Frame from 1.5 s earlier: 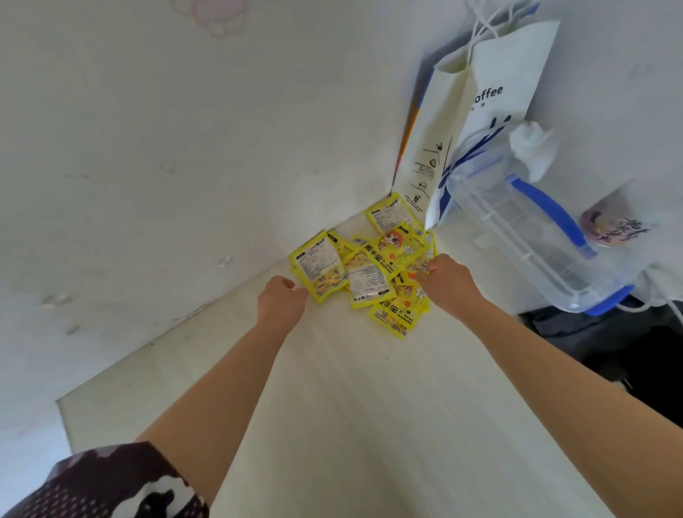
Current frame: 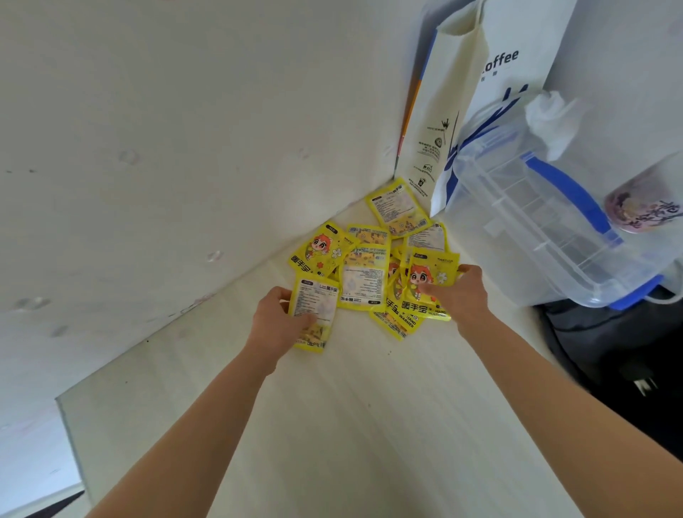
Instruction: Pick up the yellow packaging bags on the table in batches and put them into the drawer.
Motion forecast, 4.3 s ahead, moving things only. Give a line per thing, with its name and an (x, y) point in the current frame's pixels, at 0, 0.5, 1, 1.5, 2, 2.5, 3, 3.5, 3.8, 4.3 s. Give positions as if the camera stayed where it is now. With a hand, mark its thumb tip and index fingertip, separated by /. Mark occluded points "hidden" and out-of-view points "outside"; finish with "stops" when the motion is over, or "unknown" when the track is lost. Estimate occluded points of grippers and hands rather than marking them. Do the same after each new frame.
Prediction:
bunch of yellow packets, label side up: (314, 310) (351, 279) (357, 288) (328, 316) (303, 274) (315, 263) (314, 301) (326, 399) (336, 512) outside
bunch of yellow cartoon packets: (429, 282) (446, 251) (430, 247) (444, 281) (455, 284) (446, 264) (457, 284) (472, 413) outside outside
left hand: (313, 317)/(299, 301) (351, 288)/(348, 274) (354, 287)/(349, 281) (326, 313)/(314, 303) (305, 274)/(302, 262) (313, 261)/(311, 253) (312, 299)/(310, 289) (324, 395)/(323, 380) (332, 514)/(336, 491) outside
right hand: (416, 284)/(452, 273) (438, 252)/(442, 251) (420, 246)/(428, 246) (435, 284)/(444, 275) (446, 282)/(450, 281) (435, 263)/(442, 263) (449, 282)/(450, 276) (471, 410)/(468, 387) outside outside

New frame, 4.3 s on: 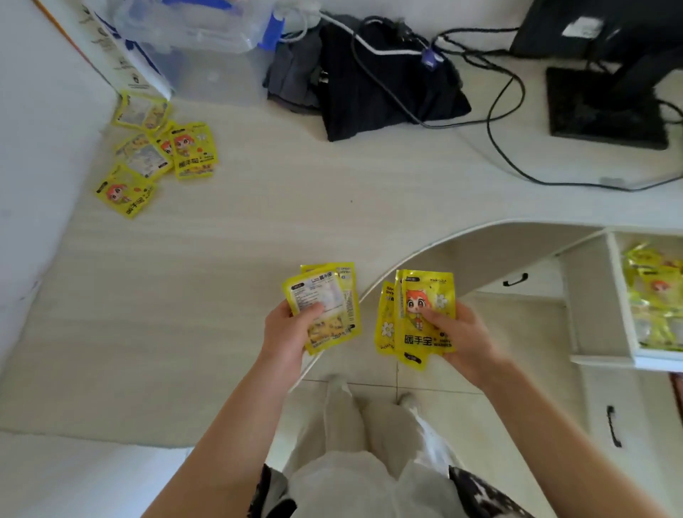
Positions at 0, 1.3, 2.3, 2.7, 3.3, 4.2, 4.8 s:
bunch of yellow packets, label side up: (324, 307) outside (653, 319) (629, 327) (645, 321) (645, 321) hidden
bunch of yellow cartoon packets: (420, 314) outside outside (665, 333) outside outside hidden
left hand: (324, 310)/(322, 297) outside (658, 317)/(651, 309) (622, 329)/(619, 325) (680, 336)/(670, 328) (505, 440)/(490, 426) (314, 346)/(305, 337)
right hand: (420, 311)/(415, 301) outside outside outside outside (569, 375)/(542, 363) (378, 279)/(360, 271)

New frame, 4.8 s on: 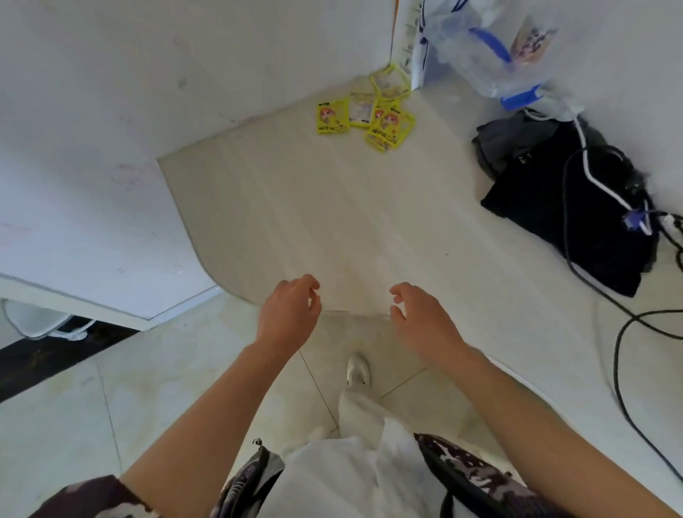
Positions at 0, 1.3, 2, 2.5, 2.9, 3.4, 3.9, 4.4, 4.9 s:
bunch of yellow cartoon packets: (332, 116) (332, 116) (321, 123) (352, 94) (361, 107) (350, 105) (350, 94) (356, 102) (340, 118)
bunch of yellow cartoon packets: (390, 127) (390, 127) (402, 137) (406, 142) (402, 139) (414, 133) (402, 107) (400, 117) (413, 129)
left hand: (314, 289)/(316, 280) (320, 116)/(311, 112) (327, 127)/(309, 122) (358, 92)/(350, 94) (361, 107)/(347, 107) (351, 109)/(341, 107) (354, 98)/(348, 92) (358, 102)/(348, 95) (343, 122)/(334, 113)
right hand: (396, 302)/(392, 286) (403, 118)/(408, 138) (398, 127)/(427, 131) (419, 143)/(419, 142) (394, 134)/(421, 136) (408, 130)/(428, 124) (399, 101)/(407, 102) (394, 111)/(405, 111) (408, 124)/(415, 121)

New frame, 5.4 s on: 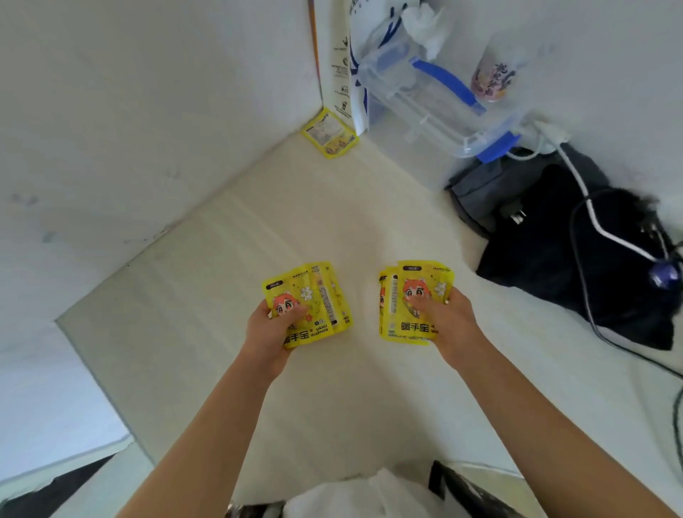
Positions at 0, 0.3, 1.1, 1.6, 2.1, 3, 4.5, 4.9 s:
bunch of yellow cartoon packets: (306, 305) (320, 372) outside outside outside outside outside outside
bunch of yellow cartoon packets: (416, 302) (434, 429) outside outside outside outside hidden hidden
left hand: (307, 311)/(300, 297) (316, 388)/(314, 363) outside outside outside outside outside outside
right hand: (405, 301)/(412, 285) (423, 402)/(432, 382) outside outside outside outside outside outside

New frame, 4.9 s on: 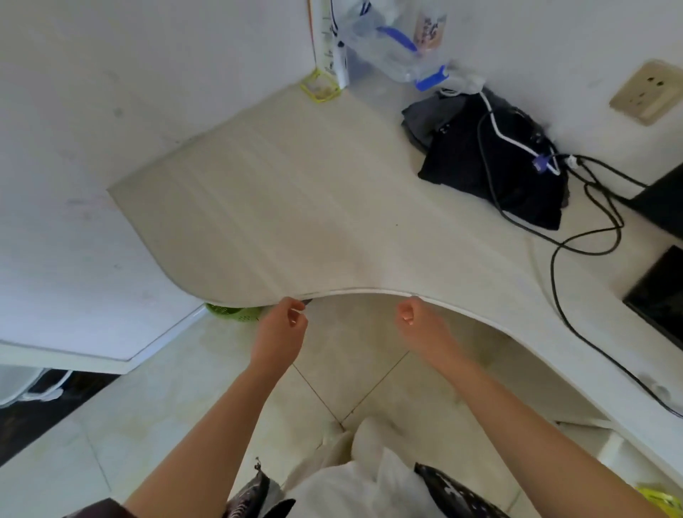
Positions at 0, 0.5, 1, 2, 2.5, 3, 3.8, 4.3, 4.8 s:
single yellow packet: (320, 85) (320, 85) (320, 85) (320, 101) (320, 103) (344, 143) (444, 365) outside outside
left hand: (301, 316)/(305, 310) (282, 186)/(284, 182) (281, 157)/(266, 143) (287, 158)/(266, 148) (287, 157)/(267, 149) (277, 170)/(268, 161) (356, 330)/(359, 326) outside outside
right hand: (400, 314)/(397, 306) (348, 173)/(346, 173) (331, 104)/(332, 107) (311, 108)/(319, 79) (311, 94)/(325, 89) (336, 131)/(346, 132) (451, 354)/(451, 349) outside outside

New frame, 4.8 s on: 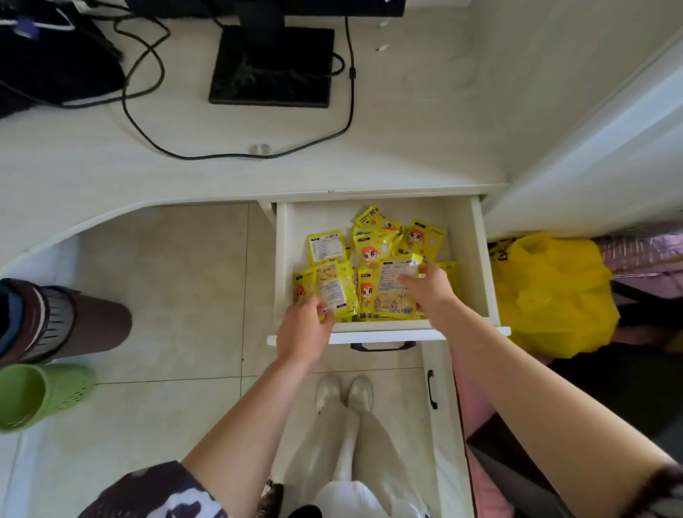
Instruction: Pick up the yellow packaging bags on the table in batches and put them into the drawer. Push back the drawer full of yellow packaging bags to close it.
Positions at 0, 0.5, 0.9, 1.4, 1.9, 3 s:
single yellow packet: (397, 285) (402, 277) (403, 268) (403, 268) (403, 268) hidden
white drawer with black handle: (384, 269) (384, 269) (384, 269) (381, 265) (380, 243) (375, 222)
left hand: (329, 310)/(324, 307) (355, 334)/(340, 316) (332, 334)/(323, 315) (310, 328)/(313, 335) (317, 294)/(322, 299) (317, 215)/(295, 216)
right hand: (398, 275)/(408, 272) (429, 282)/(432, 273) (450, 313)/(445, 313) (465, 340)/(460, 333) (459, 300)/(452, 292) (437, 207)/(435, 203)

